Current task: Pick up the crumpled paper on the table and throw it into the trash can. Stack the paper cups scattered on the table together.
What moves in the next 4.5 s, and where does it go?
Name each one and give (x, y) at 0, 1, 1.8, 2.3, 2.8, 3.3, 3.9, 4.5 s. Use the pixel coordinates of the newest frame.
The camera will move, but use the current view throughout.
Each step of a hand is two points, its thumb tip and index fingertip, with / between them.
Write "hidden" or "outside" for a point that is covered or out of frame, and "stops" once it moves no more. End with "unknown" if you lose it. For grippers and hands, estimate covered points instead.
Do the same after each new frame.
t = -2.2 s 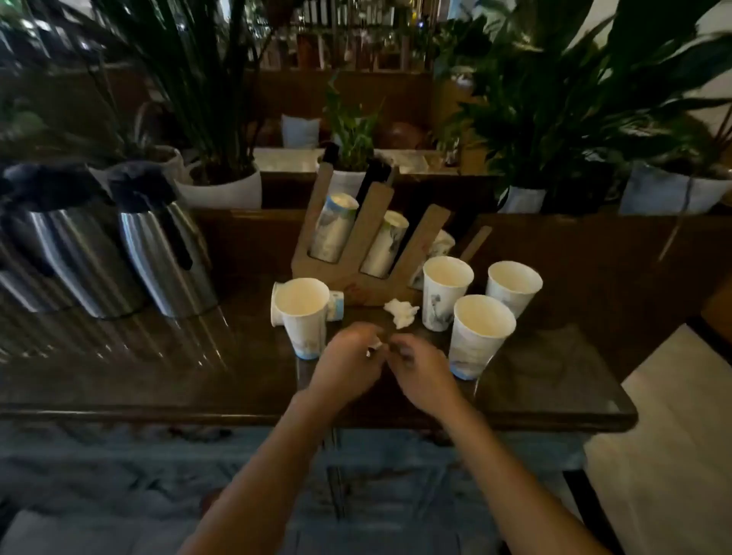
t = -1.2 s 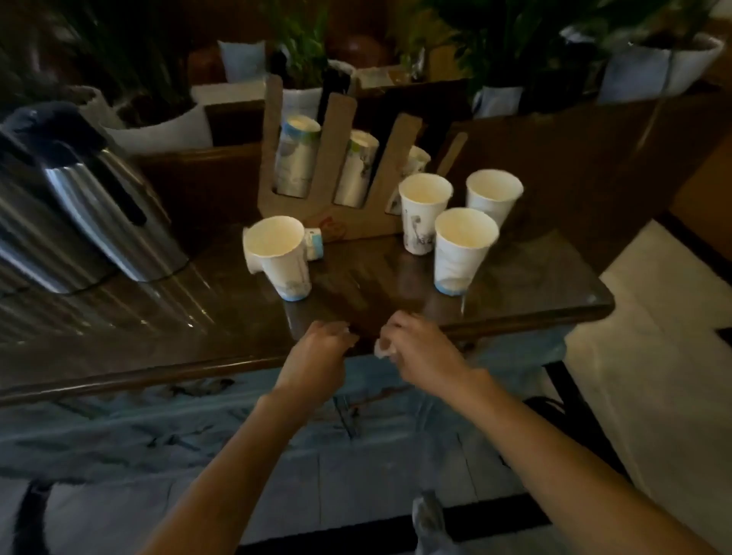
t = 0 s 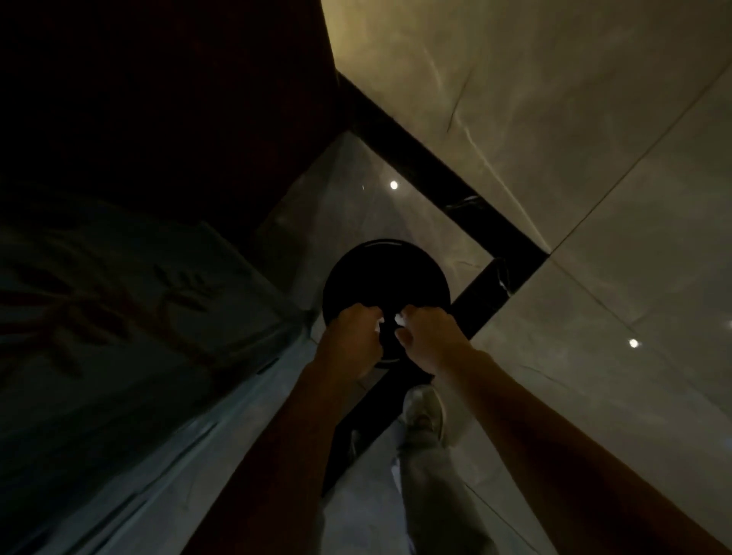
small crumpled paper scrap: (380, 323) (313, 455) hidden hidden hidden hidden hidden hidden
crumpled white paper: (400, 319) (343, 423) hidden hidden hidden hidden hidden hidden
left hand: (371, 332)/(377, 328) outside unknown
right hand: (396, 327)/(400, 319) outside unknown

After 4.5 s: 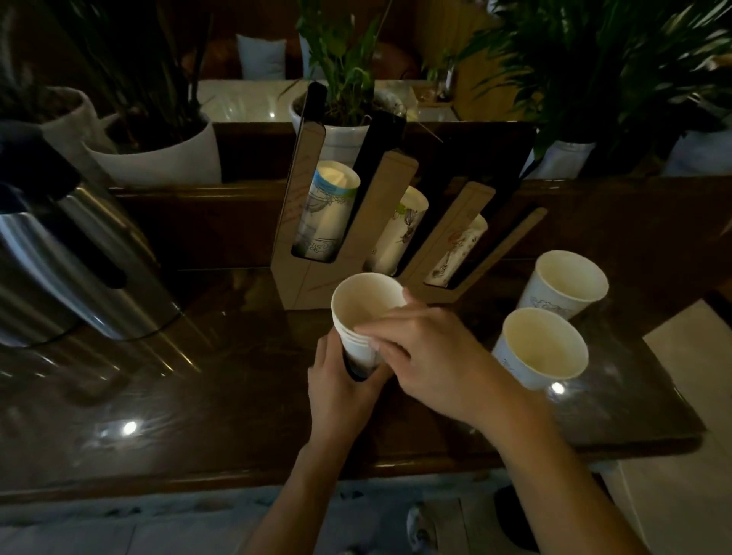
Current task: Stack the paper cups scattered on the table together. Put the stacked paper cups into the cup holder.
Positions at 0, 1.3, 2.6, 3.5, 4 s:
paper cup with blue base: (361, 360) (402, 366) (409, 363) (333, 312) (408, 287)
wide paper cup with blue base: (538, 351) (416, 319) hidden hidden hidden
white printed paper cup: (563, 287) (563, 287) (445, 291) hidden hidden
left hand: (393, 360)/(351, 321) (441, 366)/(401, 325) (441, 368)/(401, 326) (391, 362)/(343, 304) (379, 358)/(348, 287)
right hand: (377, 337)/(353, 322) (400, 315)/(415, 258) (406, 294)/(422, 236) (380, 336)/(383, 309) (392, 292)/(413, 254)

